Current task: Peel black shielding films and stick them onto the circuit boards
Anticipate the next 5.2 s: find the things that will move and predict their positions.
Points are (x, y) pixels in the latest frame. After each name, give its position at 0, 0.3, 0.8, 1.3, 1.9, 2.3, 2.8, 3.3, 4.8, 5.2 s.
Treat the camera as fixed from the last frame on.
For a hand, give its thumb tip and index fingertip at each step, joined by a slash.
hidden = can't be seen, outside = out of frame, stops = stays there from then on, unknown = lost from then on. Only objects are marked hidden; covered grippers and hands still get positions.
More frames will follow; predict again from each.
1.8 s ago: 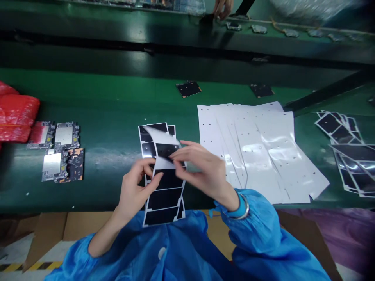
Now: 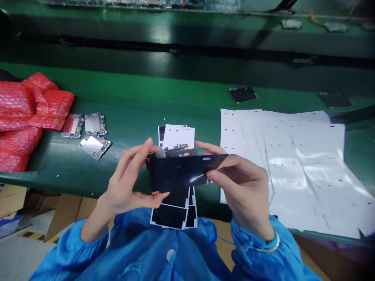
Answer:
white backing strip for black films: (175, 147) (175, 147) (175, 147) (175, 147) (175, 173) (180, 163) (177, 168) (177, 151) (184, 136) (184, 136)
black shielding film: (183, 172) (187, 177) (194, 178) (201, 172) (207, 86) stops
black shielding film: hidden hidden hidden hidden (175, 168) (184, 160) (182, 167) (169, 165) (192, 162) (186, 192)
black shielding film: (175, 199) (175, 199) (175, 199) (175, 199) (171, 187) (178, 184) (179, 191) (176, 187) stops
black shielding film: (169, 216) (169, 216) (169, 216) (169, 216) (172, 209) (174, 203) (177, 208) (171, 206) stops
circuit board: (178, 153) (183, 155) (188, 157) (195, 160) (207, 85) stops
circuit board: (95, 146) (95, 146) (95, 146) (95, 146) (95, 146) (95, 146) (95, 146) (95, 146) (108, 148) (189, 164)
left hand: (165, 186)/(149, 138) (174, 198)/(154, 132) (174, 202)/(154, 134) (176, 193)/(185, 170) (181, 124)/(178, 108) (171, 176)/(170, 180) (177, 180)/(179, 183) (168, 178)/(171, 174) (109, 162)/(120, 158) (182, 191)/(176, 164)
right hand: (202, 169)/(211, 175) (205, 178)/(215, 183) (213, 182)/(225, 186) (211, 180)/(219, 187) (170, 184)/(175, 153) (179, 175)/(183, 152) (185, 175)/(178, 181) (189, 171)/(184, 164) (204, 165)/(212, 167) (218, 185)/(221, 186)

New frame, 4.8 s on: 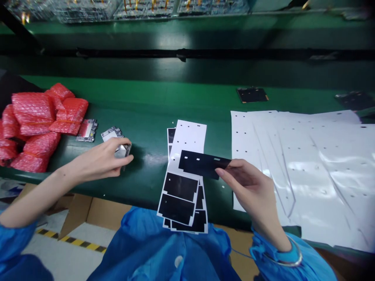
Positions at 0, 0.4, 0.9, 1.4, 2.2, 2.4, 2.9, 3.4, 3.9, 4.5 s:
white backing strip for black films: (183, 173) (183, 173) (183, 173) (183, 173) (183, 173) (183, 173) (189, 160) (192, 158) (191, 158) (191, 150)
black shielding film: (204, 165) (202, 195) (209, 183) (212, 184) (207, 173) (217, 146) (218, 98) stops
black shielding film: (180, 187) (180, 187) (180, 187) (180, 187) (180, 187) (180, 187) (193, 176) (193, 170) (205, 170) (185, 176)
black shielding film: (176, 209) (176, 209) (176, 209) (176, 209) (176, 209) (176, 209) (189, 190) (198, 194) (193, 191) (191, 194)
circuit board: (122, 151) (205, 167) (210, 164) (213, 163) (207, 164) (217, 142) (218, 98) stops
left hand: (120, 164)/(131, 160) (195, 195)/(188, 167) (200, 218)/(190, 154) (200, 217)/(190, 155) (196, 206)/(198, 196) (206, 160)/(208, 154) (174, 160)/(173, 152) (185, 187)/(186, 193) (179, 186)/(173, 168) (178, 188)/(182, 186)
right hand: (216, 169)/(224, 171) (234, 189)/(237, 191) (224, 188)/(238, 192) (226, 187)/(244, 194) (225, 178)/(225, 184) (231, 169)/(228, 167) (184, 192)/(189, 157) (193, 184)/(184, 183) (215, 171)/(213, 175) (198, 171)/(198, 172)

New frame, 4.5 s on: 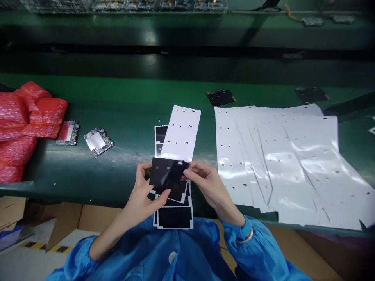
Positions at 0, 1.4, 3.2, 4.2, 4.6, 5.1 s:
white backing strip for black films: (178, 148) (190, 130) stops
black shielding film: (169, 175) (173, 201) (196, 184) (193, 174) stops
circuit board: (98, 141) (182, 164) hidden (175, 152) stops
left hand: (165, 187)/(169, 185) (167, 202)/(163, 166) unknown
right hand: (183, 169)/(184, 170) (204, 181)/(213, 187) (212, 183)/(224, 188) (212, 172)/(220, 181) stops

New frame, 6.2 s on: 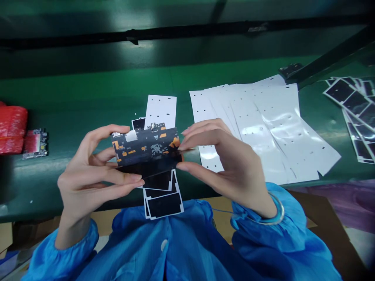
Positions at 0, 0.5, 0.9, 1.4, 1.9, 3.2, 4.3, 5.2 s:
white backing strip for black films: (161, 113) (161, 113) (161, 113) (161, 113) (161, 113) (161, 113) (161, 113) (154, 136)
black shielding film: (150, 166) (145, 153) (144, 149) (148, 148) (201, 122) (157, 169) (158, 161) (169, 75)
black shielding film: (158, 182) (158, 182) (158, 182) (158, 182) (158, 182) (158, 182) hidden (161, 161)
circuit board: (146, 146) (138, 134) (136, 130) (138, 129) (136, 149) (134, 154) (156, 153) (169, 75)
left hand: (140, 178)/(139, 179) (137, 164)/(140, 168) (139, 173)/(136, 172) (136, 163)/(139, 168) (140, 172)/(115, 149) (154, 195)/(118, 147) (152, 193)/(155, 184) (144, 171)/(147, 176)
right hand: (178, 161)/(176, 156) (178, 158)/(171, 158) (178, 154)/(187, 127) (181, 154)/(197, 132) (212, 141)/(247, 85) (180, 167)/(192, 172) (187, 153)/(189, 151) (161, 166)/(155, 138)

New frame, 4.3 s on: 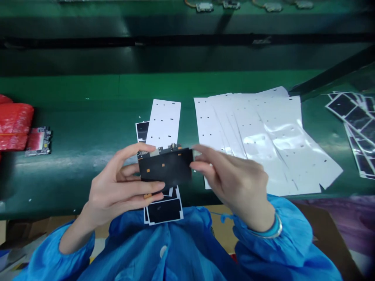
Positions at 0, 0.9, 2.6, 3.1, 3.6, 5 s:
white backing strip for black films: (164, 129) (161, 140) (165, 146) (162, 125) stops
black shielding film: (166, 169) (179, 83) stops
black shielding film: hidden (164, 166) hidden (159, 168) hidden (152, 185)
circuit board: (165, 160) (179, 83) stops
circuit board: (39, 140) (39, 140) (39, 140) (39, 140) (87, 151) (138, 167)
left hand: (155, 198)/(160, 190) (147, 175)/(149, 180) (163, 190)/(152, 173) (153, 188)/(147, 165) (80, 163)/(82, 153) (150, 200)/(85, 165)
right hand: (192, 160)/(193, 157) (163, 170)/(159, 141) unknown

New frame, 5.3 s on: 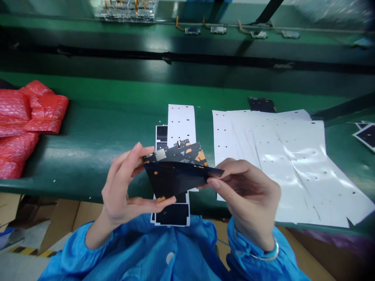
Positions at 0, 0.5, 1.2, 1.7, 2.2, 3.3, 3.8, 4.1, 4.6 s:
white backing strip for black films: (182, 130) (182, 130) (182, 130) (182, 130) (223, 140) (251, 166) stops
black shielding film: (179, 178) (181, 177) (181, 170) (186, 128) (197, 90) stops
circuit board: (176, 156) (185, 154) (190, 149) (189, 123) (197, 90) stops
red bubble-wrap packet: (47, 114) (47, 114) (47, 114) (47, 114) (47, 114) (61, 117) (150, 146) (147, 149) (146, 148)
left hand: (173, 196)/(135, 146) (173, 197)/(139, 146) (170, 183)/(181, 165) (173, 140)/(183, 118) (166, 164)/(174, 146) (75, 132)/(63, 119) (164, 171)/(156, 160) (157, 177)/(148, 166) (154, 172)/(146, 176)
right hand: (205, 180)/(214, 181) (207, 178)/(219, 182) (207, 180)/(216, 181) (207, 176)/(210, 156) (215, 177)/(215, 155) unknown

